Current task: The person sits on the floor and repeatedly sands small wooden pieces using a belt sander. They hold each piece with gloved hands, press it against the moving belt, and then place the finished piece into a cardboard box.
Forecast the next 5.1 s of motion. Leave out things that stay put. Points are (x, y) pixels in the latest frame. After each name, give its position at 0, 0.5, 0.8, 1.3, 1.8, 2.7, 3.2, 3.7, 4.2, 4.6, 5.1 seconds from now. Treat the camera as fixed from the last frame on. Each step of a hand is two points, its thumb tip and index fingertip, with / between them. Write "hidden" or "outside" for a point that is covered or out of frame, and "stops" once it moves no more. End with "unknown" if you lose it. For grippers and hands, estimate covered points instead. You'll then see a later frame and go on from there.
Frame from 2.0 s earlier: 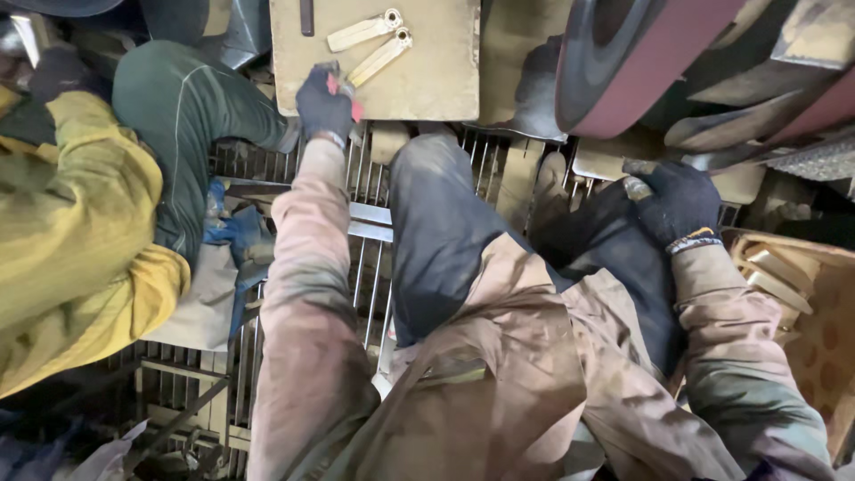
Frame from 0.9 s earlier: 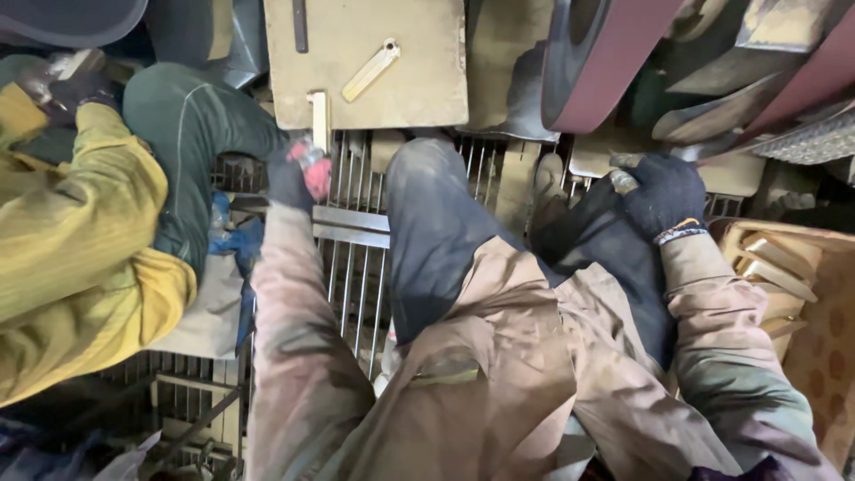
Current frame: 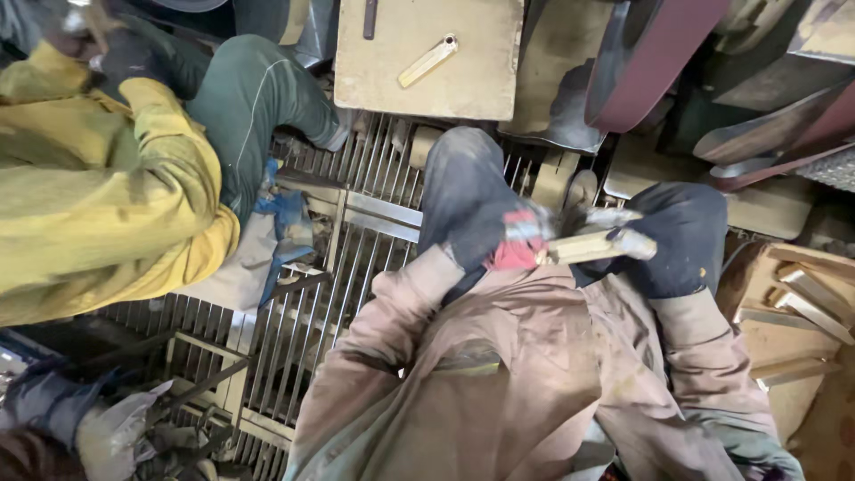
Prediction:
pale gold handle-shaped piece: (583, 247) (608, 213) (571, 225) (575, 220) (568, 148) (570, 141) (575, 143) (586, 142) (590, 138) (566, 159) (562, 137)
left hand: (522, 221)/(533, 227) (470, 203)/(459, 178) (534, 235)/(539, 217) (526, 213)/(535, 212) (522, 146)/(528, 144) (526, 136)/(527, 133) (524, 140)/(531, 134) (532, 140)/(537, 138) (533, 133)/(541, 130) (521, 161)/(527, 154) (519, 133)/(526, 125)
right hand: (611, 228)/(616, 235) (609, 219)/(623, 198) (612, 207)/(638, 232) (609, 247)/(601, 227) (601, 158)/(587, 158) (597, 144)/(588, 144) (600, 148)/(590, 146) (600, 154)/(592, 149) (600, 155)/(593, 149) (594, 175)/(598, 158) (591, 148)/(581, 148)

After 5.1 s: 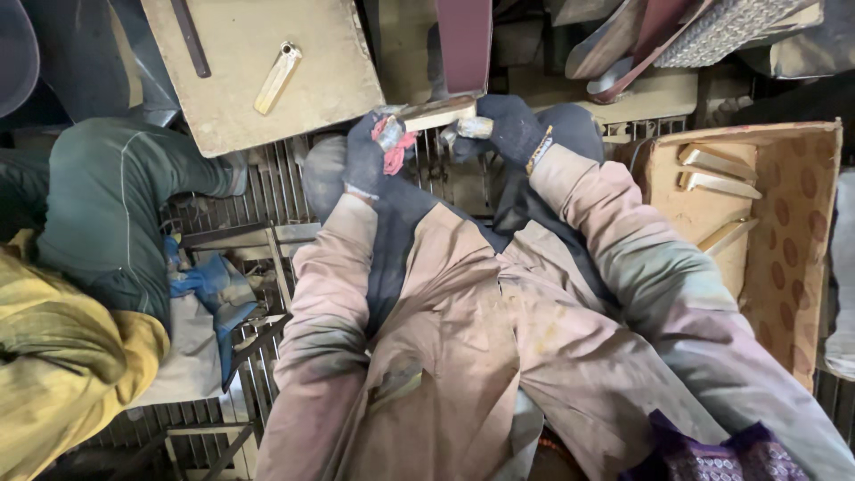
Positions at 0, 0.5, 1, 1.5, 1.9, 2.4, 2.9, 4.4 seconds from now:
pale gold handle-shaped piece: (437, 116) (438, 113) (434, 111) (443, 109) (438, 108) (446, 109) (455, 104) (472, 110)
left hand: (395, 126)/(399, 114) (400, 117)/(401, 114) (398, 116)/(402, 113) (393, 114)/(401, 112) (396, 111)/(408, 109) (408, 118)/(412, 108) (410, 110)/(412, 106) (424, 116)/(426, 113)
right hand: (466, 121)/(459, 122) (461, 117)/(455, 118) (463, 109)/(460, 111) (464, 114)/(461, 117) (466, 106)/(461, 108) (472, 107)/(467, 109) (478, 111)/(475, 112) (487, 105)/(480, 107)

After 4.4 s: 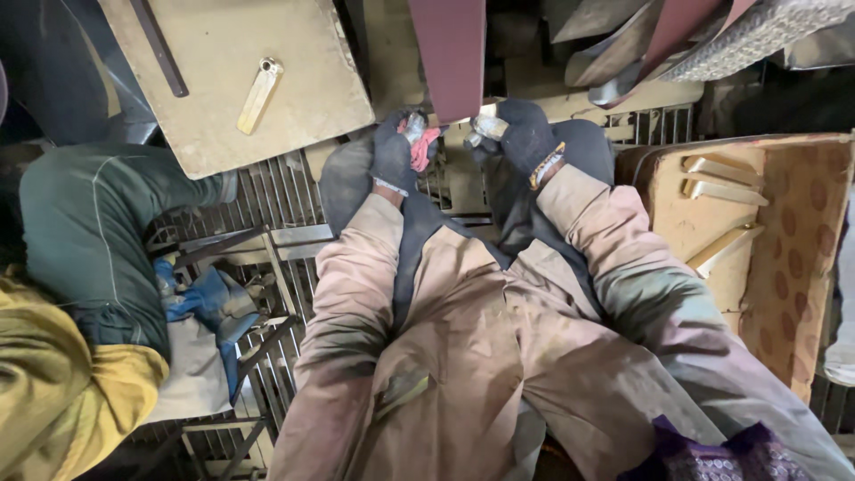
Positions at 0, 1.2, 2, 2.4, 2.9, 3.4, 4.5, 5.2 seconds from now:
pale gold handle-shaped piece: (465, 119) (478, 106) (469, 101) (465, 107) (462, 113) (463, 115) (510, 211) (502, 208)
left hand: (416, 123)/(417, 120) (425, 111)/(434, 118) (413, 105)/(439, 118) (423, 100)/(447, 122) (418, 109)/(447, 126) (411, 116)/(421, 125) (474, 257)/(476, 247) (433, 231)/(454, 232)
right hand: (480, 119)/(473, 119) (510, 105)/(503, 99) (500, 103)/(491, 91) (497, 99)/(492, 89) (494, 105)/(487, 96) (494, 108)/(487, 92) (545, 215)/(525, 176) (541, 218)/(520, 173)

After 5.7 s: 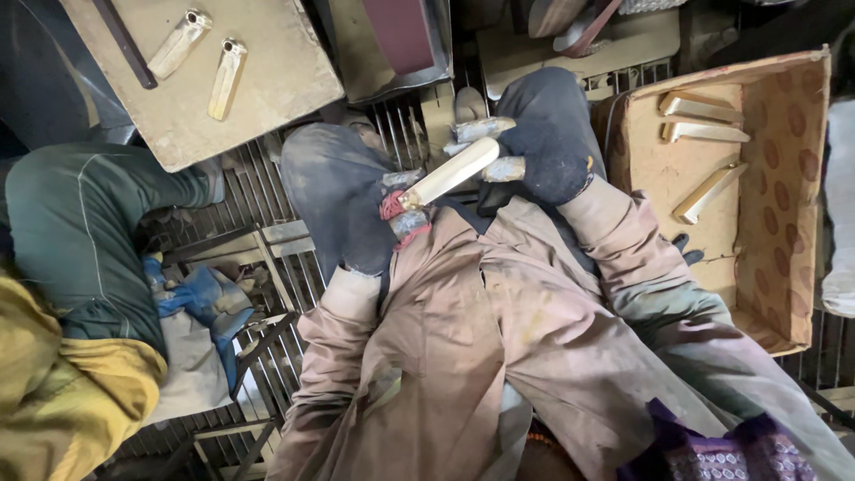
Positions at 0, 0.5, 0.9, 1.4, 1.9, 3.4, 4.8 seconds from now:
pale gold handle-shaped piece: (449, 174) (424, 130) (409, 90) (410, 84) (436, 98) (433, 76) (403, 92)
left hand: (414, 225)/(404, 197) (386, 175)/(375, 153) (356, 105)/(363, 104) (360, 95)/(366, 99) (385, 113)/(398, 122) (398, 94)/(396, 97) (363, 103)/(371, 101)
right hand: (490, 178)/(464, 139) (455, 139)/(445, 124) (433, 83)/(426, 85) (429, 79)/(425, 83) (456, 94)/(447, 93) (452, 74)/(445, 72) (425, 83)/(425, 91)

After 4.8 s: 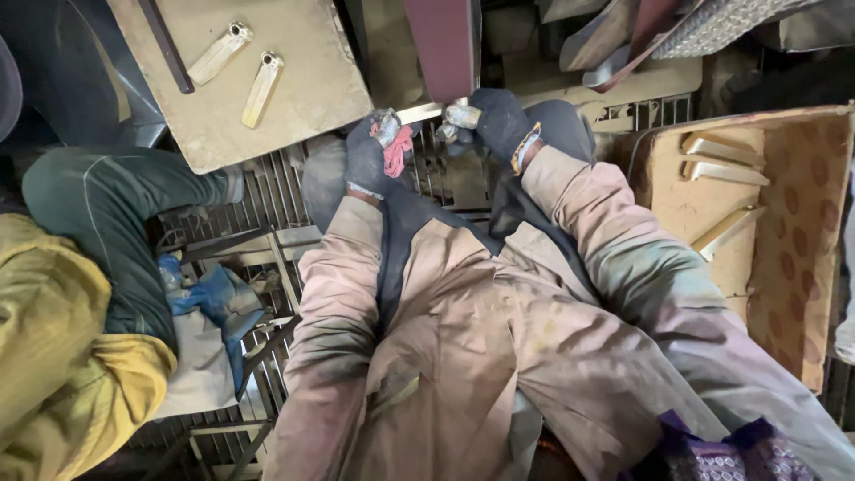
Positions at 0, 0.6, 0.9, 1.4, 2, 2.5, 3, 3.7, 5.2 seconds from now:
pale gold handle-shaped piece: (425, 112) (502, 170) (528, 186) (615, 201) (666, 220) stops
pale gold handle-shaped piece: (261, 91) (261, 91) (261, 91) (261, 91) (261, 91) (261, 91) (264, 91) (277, 117) (498, 253)
left hand: (387, 123)/(395, 122) (485, 229)/(482, 197) (507, 237)/(509, 213) (512, 242)/(519, 222) (481, 221)/(486, 222) (433, 200)/(431, 198) (264, 131)/(247, 117) (271, 137)/(266, 124) (461, 247)/(477, 237)
right hand: (453, 111)/(451, 118) (546, 181)/(529, 162) (606, 198)/(578, 172) (747, 208)/(709, 167) outside (561, 177)/(552, 155) (548, 146)/(540, 129) (557, 143)/(549, 123) (552, 236)/(542, 228)

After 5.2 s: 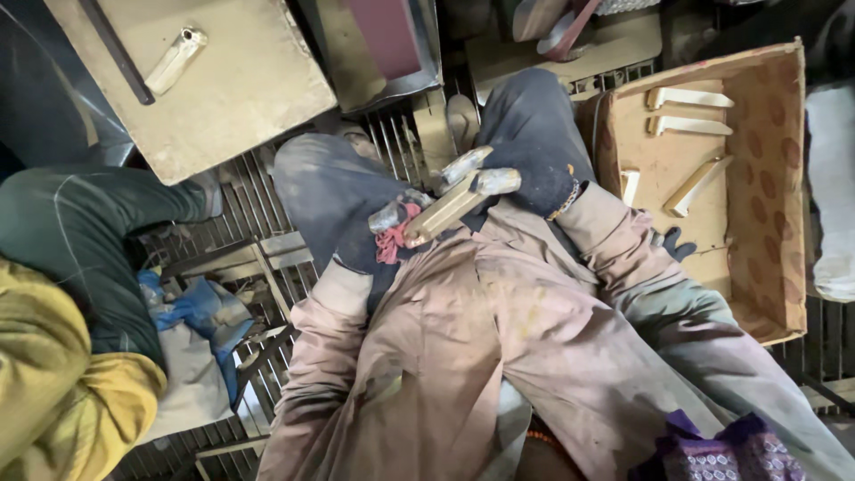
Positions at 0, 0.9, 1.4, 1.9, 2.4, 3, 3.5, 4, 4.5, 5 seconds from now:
pale gold handle-shaped piece: (445, 211) (419, 155) (383, 79) (369, 77) (374, 79) (389, 72) (406, 66) (414, 94) (442, 126) (406, 158)
left hand: (408, 209)/(424, 198) (383, 186)/(380, 167) (344, 109)/(350, 107) (345, 97)/(347, 103) (344, 101)/(350, 102) (345, 94)/(364, 97) (359, 89)/(376, 94) (372, 109)/(378, 110) (313, 207)/(288, 182) (362, 180)/(369, 162)
right hand: (481, 178)/(472, 172) (460, 161)/(444, 141) (402, 70)/(399, 76) (392, 66)/(394, 73) (395, 68)/(401, 76) (403, 62)/(403, 69) (422, 57)/(417, 60) (442, 97)/(440, 94) (475, 141)/(465, 125) (435, 171)/(422, 135)

